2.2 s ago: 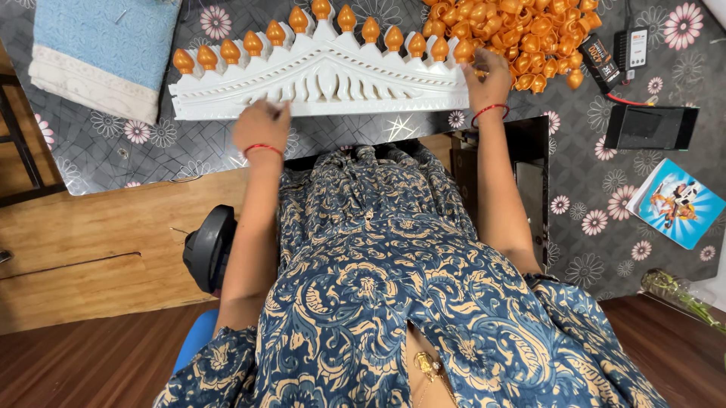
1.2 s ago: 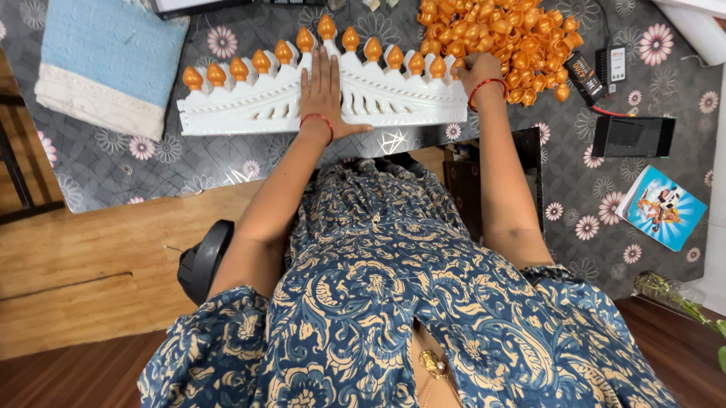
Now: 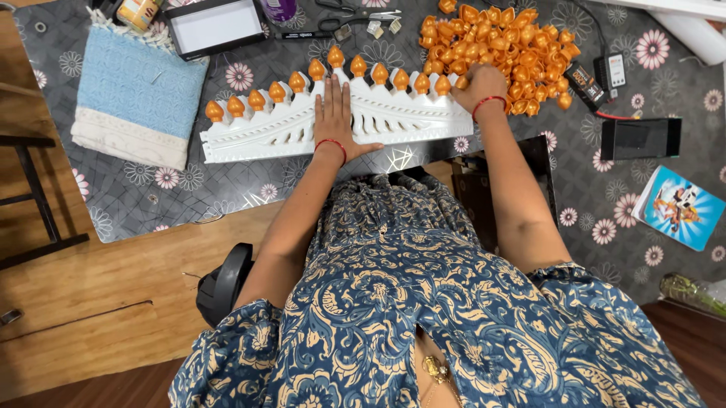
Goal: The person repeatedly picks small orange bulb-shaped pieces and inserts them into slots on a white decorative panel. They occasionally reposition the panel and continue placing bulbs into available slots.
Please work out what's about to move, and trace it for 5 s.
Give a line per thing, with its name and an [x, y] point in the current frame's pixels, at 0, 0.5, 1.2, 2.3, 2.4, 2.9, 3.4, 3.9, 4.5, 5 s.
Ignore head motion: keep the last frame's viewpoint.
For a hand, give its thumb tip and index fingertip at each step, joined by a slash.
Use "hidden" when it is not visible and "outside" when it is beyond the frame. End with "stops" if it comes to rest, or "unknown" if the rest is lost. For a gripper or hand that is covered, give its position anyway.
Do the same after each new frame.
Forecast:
orange bulb-shaped piece: [462, 82] [467, 67] hidden hidden hidden hidden hidden hidden hidden hidden
orange bulb-shaped piece: [442, 85] [442, 85] [429, 83] [428, 76] hidden hidden hidden hidden hidden hidden
orange bulb-shaped piece: [422, 83] [422, 83] [422, 83] [422, 83] [418, 79] [419, 73] [462, 46] hidden hidden hidden
left hand: [382, 149]/[342, 83] [368, 150]/[326, 82] [367, 151]/[325, 82] [369, 150]/[328, 82] [370, 149]/[329, 81] [377, 142]/[338, 75] stops
right hand: [451, 90]/[470, 82] [457, 74]/[467, 66] [415, 94]/[435, 79] [408, 84]/[425, 78] [399, 90]/[419, 79] [407, 82]/[423, 75] [445, 55]/[457, 36] [382, 81]/[398, 65] [386, 77]/[402, 65] [384, 78]/[403, 56]

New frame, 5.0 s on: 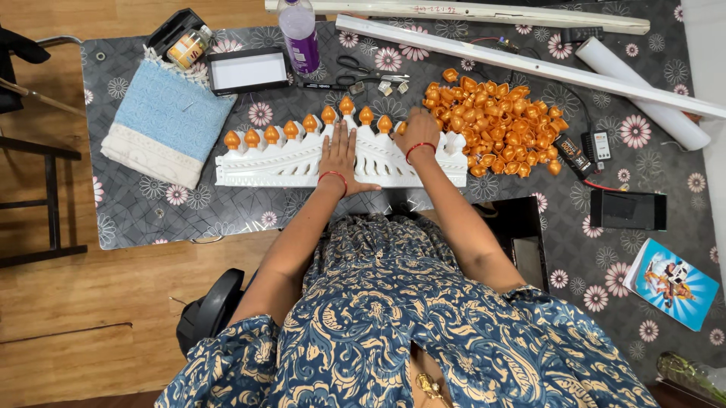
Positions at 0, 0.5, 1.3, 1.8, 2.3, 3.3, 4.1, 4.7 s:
orange bulb-shaped piece: [385, 124] [385, 124] [385, 124] [386, 121] [387, 120] [441, 105] stops
orange bulb-shaped piece: [365, 116] [365, 116] [365, 116] [365, 116] [365, 116] [365, 116] [401, 103] [399, 112]
left hand: [379, 191]/[351, 127] [378, 190]/[349, 128] [379, 194]/[349, 130] [382, 189]/[353, 126] [381, 190]/[353, 126] [377, 195]/[350, 131] [381, 191]/[380, 123] [370, 204]/[394, 126]
right hand: [392, 136]/[411, 119] [388, 126]/[400, 125] [422, 100]/[424, 100] [380, 123]/[386, 114] [376, 127]/[389, 117] [355, 127]/[367, 111] [379, 108]/[401, 100] [381, 119]/[403, 111]

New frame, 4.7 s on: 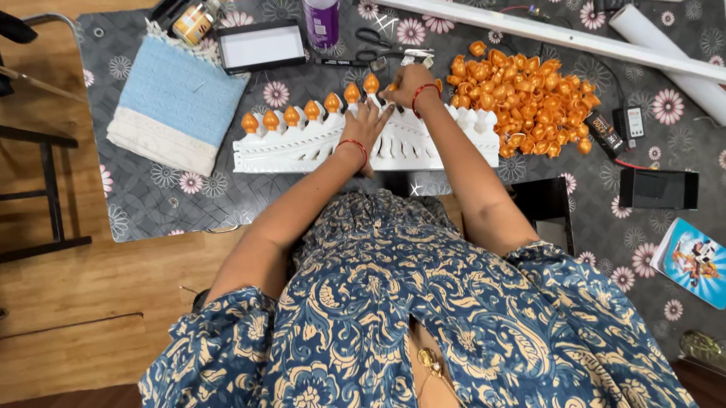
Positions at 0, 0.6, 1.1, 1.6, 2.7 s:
left hand: [367, 177]/[388, 103] [368, 182]/[386, 110] [369, 175]/[386, 105] [376, 170]/[393, 100] [371, 183]/[371, 112]
right hand: [376, 97]/[397, 89] [378, 104]/[397, 94] [391, 95]/[383, 95] [398, 96]/[386, 91] [467, 87]/[474, 73]

